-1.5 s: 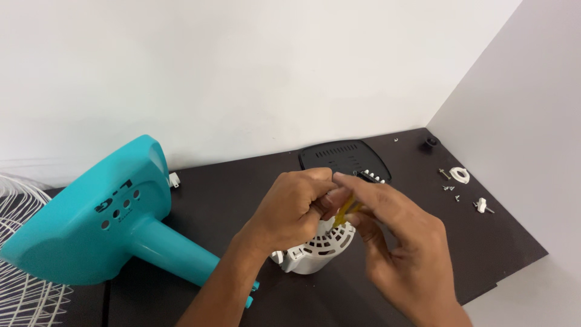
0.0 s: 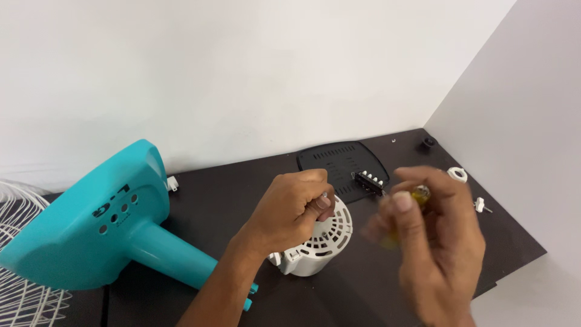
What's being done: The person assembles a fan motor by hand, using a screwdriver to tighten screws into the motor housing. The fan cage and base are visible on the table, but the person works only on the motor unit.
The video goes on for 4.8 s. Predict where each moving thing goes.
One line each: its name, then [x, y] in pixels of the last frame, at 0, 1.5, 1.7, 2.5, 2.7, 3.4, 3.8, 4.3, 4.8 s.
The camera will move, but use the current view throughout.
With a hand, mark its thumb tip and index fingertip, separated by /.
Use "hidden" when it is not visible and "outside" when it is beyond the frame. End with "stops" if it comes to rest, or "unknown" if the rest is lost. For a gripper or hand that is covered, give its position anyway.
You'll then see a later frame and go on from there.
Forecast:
white fan motor unit: [314, 241] [311, 241] [311, 242] [312, 241] [313, 248] [319, 269] [318, 267] stops
yellow-handled screwdriver: [404, 218] [354, 237] [354, 238] [357, 238] [348, 237] [349, 226] stops
left hand: [326, 198]/[324, 211] [331, 190]/[325, 207] [327, 197]/[324, 211] [336, 191]/[322, 214] [338, 192]/[322, 215] [337, 203]/[325, 226] stops
right hand: [404, 198]/[400, 183] [332, 235]/[337, 219] [330, 239]/[336, 225] [331, 238]/[335, 224] [335, 242]/[336, 230] [327, 245]/[341, 248] [327, 240]/[342, 250] [328, 239]/[337, 250] [334, 236]/[338, 246]

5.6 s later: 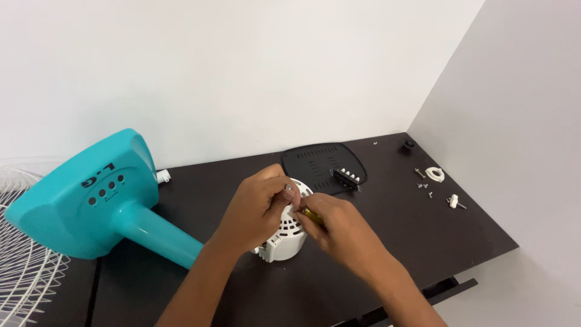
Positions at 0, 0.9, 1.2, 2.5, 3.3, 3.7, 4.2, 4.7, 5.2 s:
white fan motor unit: [285, 231] [287, 205] [286, 204] [289, 209] [289, 210] [288, 211] [292, 214] [294, 213] [293, 209]
yellow-handled screwdriver: [312, 215] [326, 197] [324, 195] [316, 202] [318, 203] [314, 205] [311, 206] [322, 208] [331, 196]
left hand: [297, 187]/[295, 201] [285, 192]/[288, 191] [284, 193]/[284, 196] [289, 192]/[286, 195] [292, 190]/[288, 202] [292, 187]/[287, 201] [292, 194]/[290, 199] [299, 189]/[290, 200] [292, 190]/[291, 198]
right hand: [296, 218]/[301, 215] [311, 198]/[304, 205] [307, 193]/[301, 201] [300, 206]/[296, 210] [301, 207]/[298, 212] [300, 210]/[299, 213] [299, 211]/[300, 212] [298, 213]/[302, 220] [313, 193]/[307, 198]

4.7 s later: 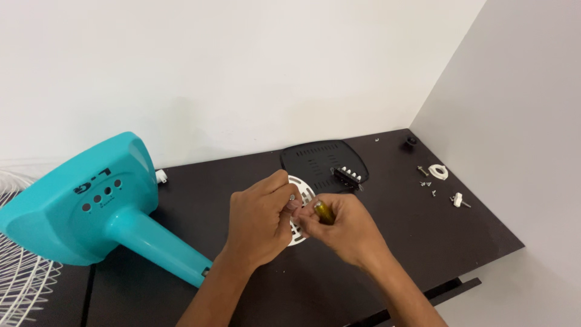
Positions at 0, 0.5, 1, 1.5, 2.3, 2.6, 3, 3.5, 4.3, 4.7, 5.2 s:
yellow-handled screwdriver: [323, 213] [333, 201] [322, 206] [314, 207] [306, 206] [303, 205] [310, 200] [296, 198] [301, 194] [304, 187] [298, 177]
left hand: [300, 194]/[290, 205] [292, 195]/[292, 204] [291, 196]/[293, 201] [291, 198]/[294, 200] [286, 199]/[292, 197] [287, 198]/[294, 195] [285, 191]/[288, 193] [288, 191]/[292, 189] [288, 191]/[287, 193] [288, 182]/[290, 186] [288, 178]/[287, 185]
right hand: [298, 218]/[303, 226] [315, 198]/[308, 202] [332, 201]/[337, 182] [318, 207]/[323, 187] [313, 213]/[303, 186] [298, 208]/[294, 189] [305, 206]/[306, 183] [302, 196]/[292, 175] [301, 196]/[297, 172] [301, 188]/[294, 160] [287, 174]/[290, 151]

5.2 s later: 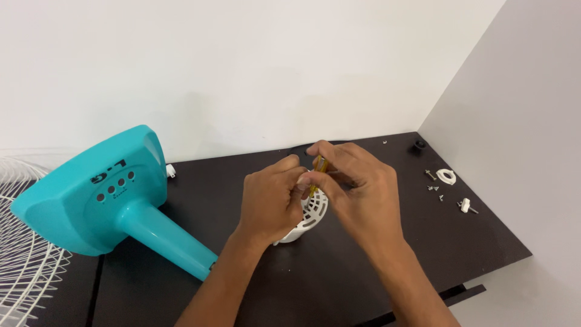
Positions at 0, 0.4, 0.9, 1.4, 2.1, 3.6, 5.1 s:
yellow-handled screwdriver: [317, 177] [318, 182] [318, 190] [324, 177] [326, 173] [320, 192] [318, 172]
left hand: [304, 178]/[303, 184] [296, 186]/[302, 186] [296, 187]/[304, 185] [299, 185]/[309, 180] [301, 178]/[307, 181] [302, 187]/[308, 184] [299, 177]/[302, 177]
right hand: [306, 173]/[310, 151] [302, 185]/[308, 163] [313, 184]/[311, 166] [306, 179]/[319, 148] [325, 176]/[319, 148] [312, 183]/[316, 166] [303, 173]/[321, 138]

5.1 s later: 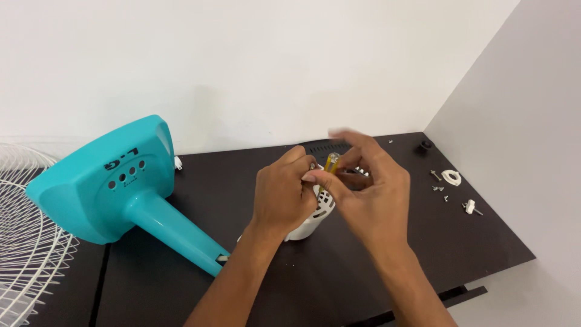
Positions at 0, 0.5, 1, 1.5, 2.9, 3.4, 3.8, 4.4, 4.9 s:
white fan motor unit: [312, 210] [313, 209] [311, 211] [306, 207] [311, 210] [313, 212] [307, 199] [303, 193] [300, 195]
yellow-handled screwdriver: [328, 171] [335, 171] [334, 172] [356, 184] [333, 174] [333, 175] [331, 169] [328, 159] [326, 162]
left hand: [308, 176]/[310, 175] [307, 174]/[310, 175] [307, 173]/[312, 174] [319, 167]/[312, 165] [299, 214]/[292, 176] [299, 216]/[295, 177] [289, 190]/[289, 168] [293, 196]/[282, 168] [287, 208]/[275, 169]
right hand: [313, 171]/[332, 137] [320, 166]/[326, 145] [321, 171]/[332, 150] [350, 171]/[365, 180] [319, 195]/[315, 189] [319, 193]/[316, 191] [315, 200]/[316, 186] [320, 190]/[313, 187] [322, 191]/[314, 198]

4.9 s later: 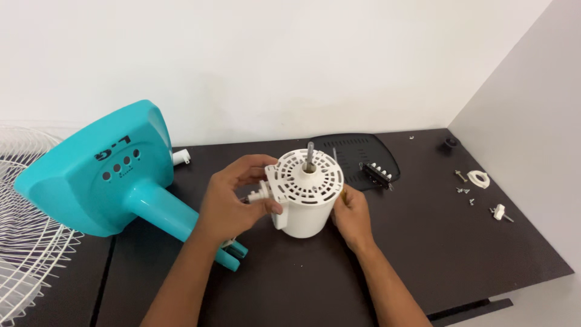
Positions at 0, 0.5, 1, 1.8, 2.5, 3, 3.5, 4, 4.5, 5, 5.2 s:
white fan motor unit: [305, 193] [302, 199] [301, 201] [300, 203] [310, 209] [310, 207] [308, 206] [306, 206] [304, 214] stops
yellow-handled screwdriver: [336, 158] [340, 200] [340, 198] [331, 161] [373, 178] [447, 191] [494, 209] [474, 203] [468, 209] [467, 214] [469, 215]
left hand: [288, 208]/[277, 165] [285, 212]/[277, 172] [286, 212]/[278, 178] [286, 209]/[279, 181] [301, 212]/[284, 179] [291, 189]/[290, 184] [298, 194]/[297, 190] [303, 197]/[304, 190] [304, 200]/[304, 194] [300, 201]/[301, 196] [299, 202]/[300, 195]
right hand: [331, 189]/[322, 197] [325, 194]/[318, 199] [324, 192]/[319, 197] [333, 185]/[322, 197] [366, 176]/[358, 191] [438, 186]/[436, 189] [498, 210]/[499, 198] [478, 214]/[481, 203] [474, 218]/[474, 214] [467, 217]/[468, 212] [470, 222]/[471, 216]

